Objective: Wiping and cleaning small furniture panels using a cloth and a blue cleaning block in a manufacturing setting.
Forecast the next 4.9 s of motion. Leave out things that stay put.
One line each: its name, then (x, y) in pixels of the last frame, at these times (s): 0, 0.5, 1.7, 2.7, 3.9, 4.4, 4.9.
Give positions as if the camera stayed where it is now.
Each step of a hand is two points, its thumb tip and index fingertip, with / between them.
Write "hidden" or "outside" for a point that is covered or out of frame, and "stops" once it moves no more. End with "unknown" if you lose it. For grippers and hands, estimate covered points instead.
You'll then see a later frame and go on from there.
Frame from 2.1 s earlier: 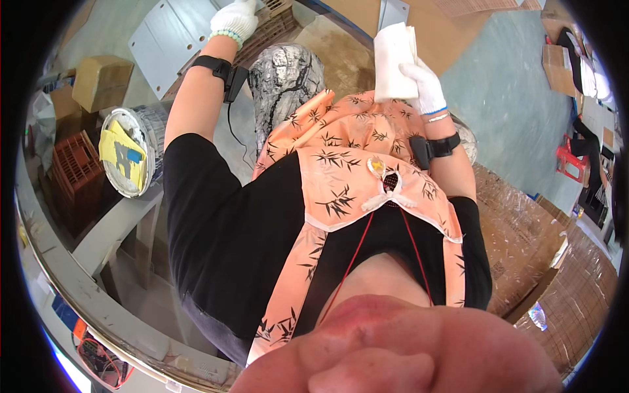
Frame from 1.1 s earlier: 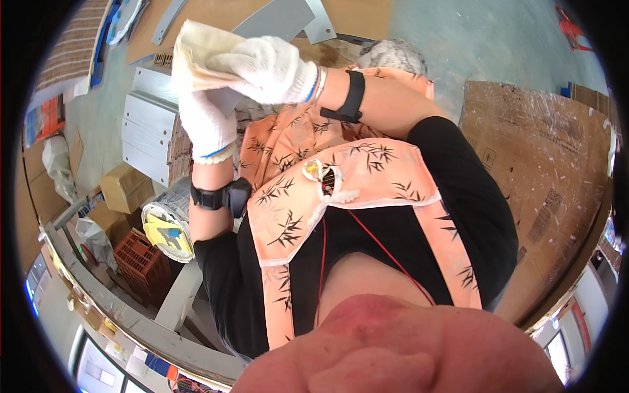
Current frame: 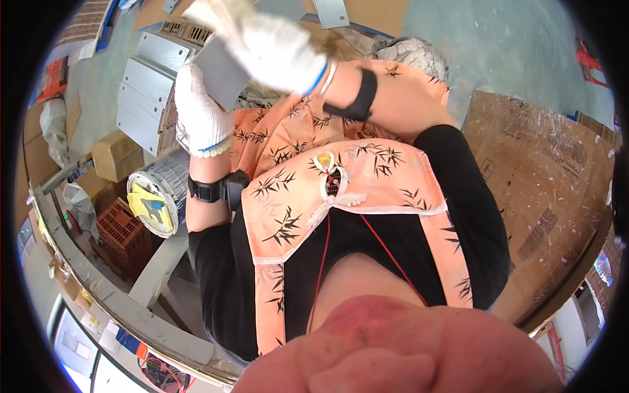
grey rectangular furniture panel: (246, 41) (276, 2) outside outside outside outside (176, 27)
folded white cloth: (218, 16) outside outside outside outside outside (286, 33)
left hand: (192, 67)/(205, 52) (197, 31)/(215, 21) (245, 3)/outside (215, 10)/(212, 5) (307, 43)/(287, 22) (248, 5)/outside (144, 47)/outside
right hand: (235, 41)/(243, 27) (250, 31)/(255, 21) outside outside outside/(283, 6) (254, 37)/(262, 15) (278, 21)/(281, 13)

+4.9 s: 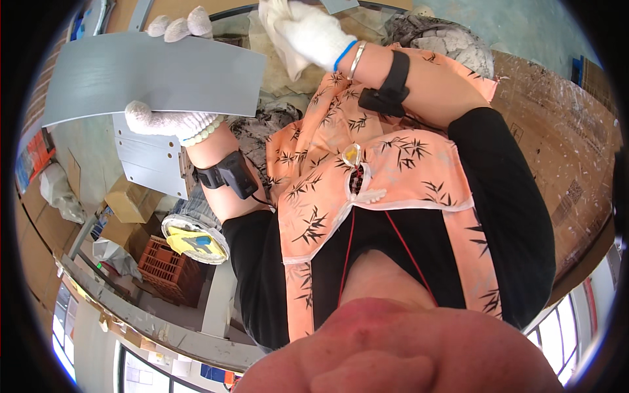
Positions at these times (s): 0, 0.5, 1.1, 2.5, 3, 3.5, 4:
grey rectangular furniture panel: (157, 77) (161, 72) (168, 66) (187, 58) (199, 50) (211, 51) (187, 65)
folded white cloth: (281, 39) (267, 47) (273, 48) (311, 73) (316, 72) (315, 71) (310, 77)
left hand: (130, 119)/(153, 38) (128, 125)/(148, 38) (137, 117)/(164, 26) (153, 98)/(183, 16) (166, 85)/(208, 12) (182, 76)/(225, 8) (141, 86)/(173, 2)
right hand: (269, 29)/(268, 18) (256, 66)/(255, 54) (266, 63)/(262, 52) (288, 82)/(257, 59) (282, 74)/(266, 59) (267, 54)/(256, 53) (266, 74)/(274, 69)

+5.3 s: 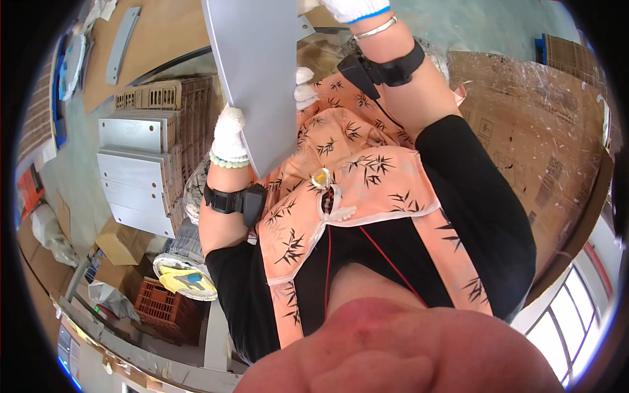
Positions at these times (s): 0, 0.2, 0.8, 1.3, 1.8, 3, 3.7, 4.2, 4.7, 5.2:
grey rectangular furniture panel: (255, 64) (249, 64) (256, 66) (249, 86) (165, 94) (168, 69) (182, 64) (183, 84) (195, 77) (225, 53)
folded white cloth: (309, 5) (308, 8) (299, 16) (272, 103) (262, 153) (219, 57) (217, 71) (270, 71) (271, 77) (271, 64)
left hand: (232, 114)/(290, 61) (220, 105)/(284, 56) (246, 60)/(248, 50) (210, 61)/(213, 50) (120, 105)/(122, 93) (156, 71)/(160, 59) (153, 67)/(151, 55) (133, 85)/(125, 77) (163, 69)/(148, 53) (238, 79)/(224, 42)
right hand: outside outside outside (235, 48)/(224, 34) (270, 154)/(264, 150) (237, 94)/(238, 70) (234, 97)/(227, 88) (245, 57)/(234, 55) (246, 57)/(226, 39) (245, 14)/(234, 5)

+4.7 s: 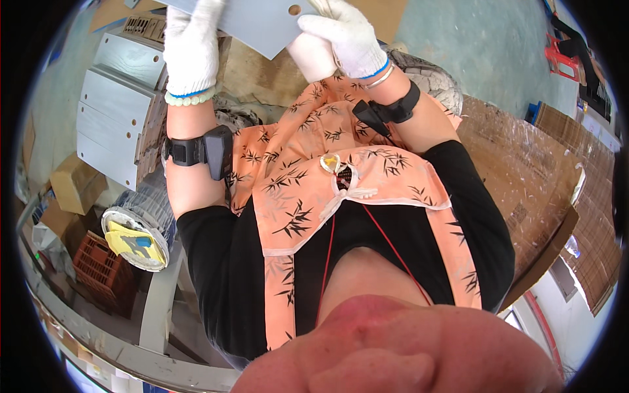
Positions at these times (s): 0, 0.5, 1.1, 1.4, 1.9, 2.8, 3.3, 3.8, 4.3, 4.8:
grey rectangular furniture panel: (241, 18) (282, 9) (230, 3) (210, 21) (294, 32) (302, 24) (221, 21) (224, 38) (219, 2) (226, 7)
folded white cloth: (313, 51) (322, 38) (299, 20) (250, 38) outside (425, 15) (276, 67) (277, 91) (293, 70) (294, 74)
left hand: outside (282, 38)/outside outside (183, 5)/outside (291, 78)/(293, 32) (299, 60)/(331, 32) (216, 0)/outside (204, 11)/outside (226, 55)/outside (222, 84)/(264, 3)
right hand: (302, 21)/outside outside (297, 31)/(301, 17) (276, 80)/(276, 52) (304, 31)/(306, 13) outside (272, 102)/(275, 98) (286, 99)/(291, 97) (285, 92)/(283, 85) (283, 96)/(286, 92)

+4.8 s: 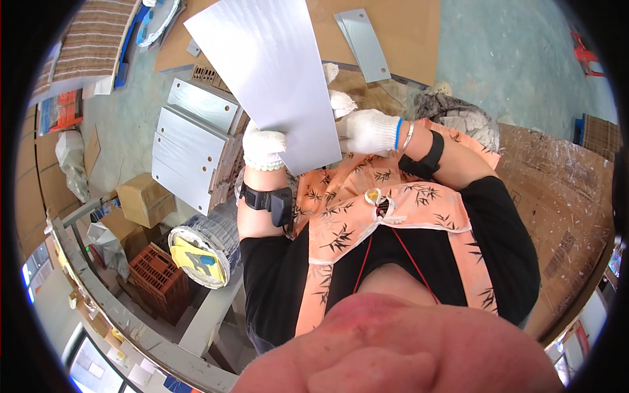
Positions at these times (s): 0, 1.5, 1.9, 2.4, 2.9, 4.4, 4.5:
grey rectangular furniture panel: (275, 79) (139, 154) (130, 168) (138, 153) (185, 113) (373, 76) (372, 83)
folded white cloth: (341, 130) (206, 159) stops
left hand: (281, 145)/(307, 70) (156, 166)/(152, 153) (157, 179)/(152, 170) (162, 176)/(146, 142) (201, 152)/(178, 71) (365, 132)/(389, 71) (367, 135)/(390, 76)
right hand: (338, 145)/(341, 140) (206, 240)/(203, 219) (215, 245)/(212, 223) (214, 247)/(207, 234) (283, 4)/outside (501, 26)/(484, 0) (497, 24)/outside

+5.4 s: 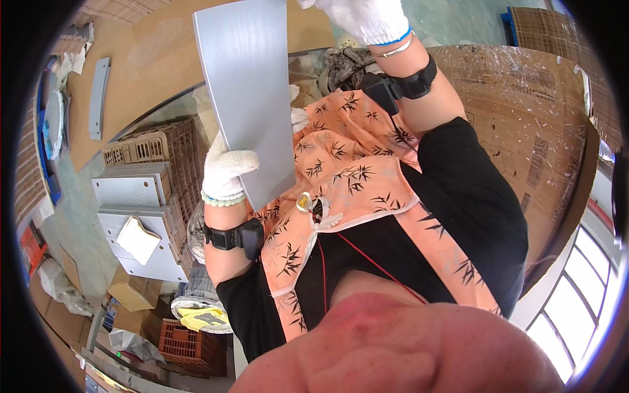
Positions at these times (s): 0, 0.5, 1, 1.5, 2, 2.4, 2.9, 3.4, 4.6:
left hand: (259, 154)/(273, 88) (260, 160)/(272, 85) (259, 158)/(272, 87) (261, 159)/(275, 92) (259, 158)/(272, 92) (257, 156)/(273, 91) (256, 156)/(271, 92) (245, 150)/(270, 92) (243, 92)/(243, 83)

